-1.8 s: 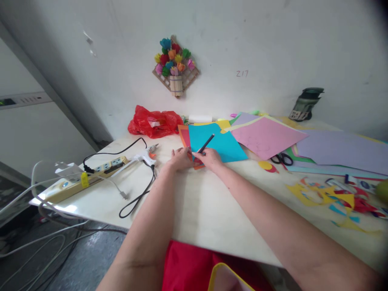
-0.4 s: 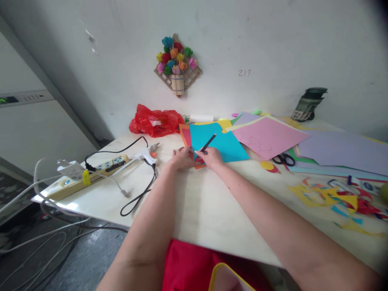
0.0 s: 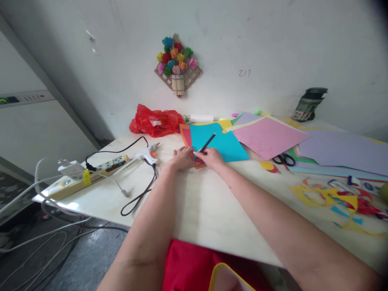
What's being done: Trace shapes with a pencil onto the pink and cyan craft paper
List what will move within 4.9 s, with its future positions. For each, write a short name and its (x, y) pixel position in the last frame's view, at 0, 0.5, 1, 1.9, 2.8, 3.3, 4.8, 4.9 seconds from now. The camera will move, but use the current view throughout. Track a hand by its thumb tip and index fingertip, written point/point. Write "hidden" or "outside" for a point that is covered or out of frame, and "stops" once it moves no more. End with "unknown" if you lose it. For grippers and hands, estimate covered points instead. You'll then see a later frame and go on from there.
black pencil: (207, 144) (206, 145) (206, 145) (206, 144) (206, 144) (207, 143) (221, 140) (223, 139)
right hand: (194, 152)/(197, 155) (194, 153)/(197, 155) (194, 153)/(196, 155) (194, 154)/(197, 156) (195, 154)/(197, 157) (196, 155)/(197, 157) (208, 143)/(207, 147) (210, 142)/(209, 147)

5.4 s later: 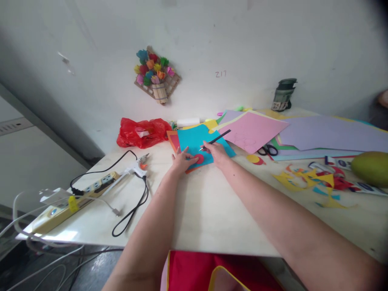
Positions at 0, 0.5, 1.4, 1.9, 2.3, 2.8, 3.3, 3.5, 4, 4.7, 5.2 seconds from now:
black pencil: (215, 140) (214, 140) (212, 141) (210, 142) (207, 142) (210, 142) (210, 142) (210, 142) (211, 142) (213, 139) (207, 141)
right hand: (203, 141)/(202, 145) (203, 142)/(202, 146) (200, 144)/(200, 149) (199, 146)/(199, 151) (197, 149)/(198, 154) (199, 145)/(199, 151) (199, 145)/(200, 151) (199, 146)/(200, 151) (199, 146)/(200, 152) (200, 143)/(201, 149) (196, 151)/(198, 155)

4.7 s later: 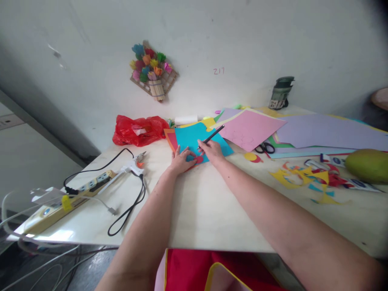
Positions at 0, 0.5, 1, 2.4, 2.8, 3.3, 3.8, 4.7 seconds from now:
black pencil: (211, 137) (205, 139) (202, 142) (199, 142) stops
right hand: (198, 141)/(198, 147) (193, 149)/(195, 153) (192, 153)/(193, 154) stops

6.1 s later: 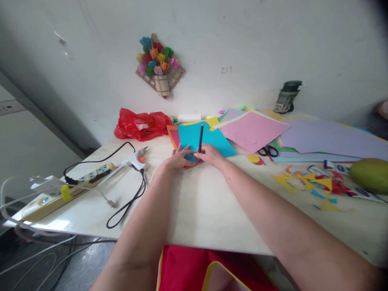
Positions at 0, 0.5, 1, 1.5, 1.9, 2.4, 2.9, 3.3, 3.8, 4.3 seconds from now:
black pencil: (201, 140) (200, 140) (202, 139) (204, 139) (205, 139) (207, 137) (208, 137) stops
right hand: (195, 154)/(196, 154) (196, 155)/(197, 155) (198, 155)/(198, 155) (200, 155)/(199, 155) (201, 154)/(200, 153) (203, 152)/(202, 152) (203, 151)/(203, 152) (202, 147)/(203, 149) stops

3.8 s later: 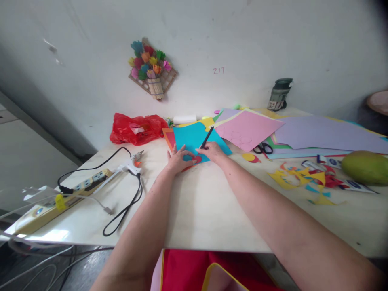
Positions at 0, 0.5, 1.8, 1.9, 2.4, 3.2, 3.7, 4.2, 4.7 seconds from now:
left hand: (198, 161)/(194, 157) (198, 162)/(193, 157) (198, 161)/(194, 157) (198, 161)/(193, 157) (198, 161)/(194, 157) (198, 162)/(194, 158) (197, 161)/(192, 156) (195, 162)/(183, 149) (195, 162)/(183, 148)

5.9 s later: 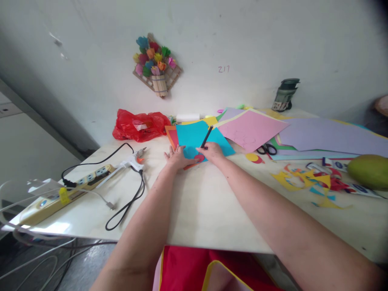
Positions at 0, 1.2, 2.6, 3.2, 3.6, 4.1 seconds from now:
left hand: (198, 161)/(185, 147) (196, 160)/(186, 146) (197, 160)/(186, 147) (198, 165)/(192, 150) (197, 165)/(193, 155) (197, 166)/(192, 155)

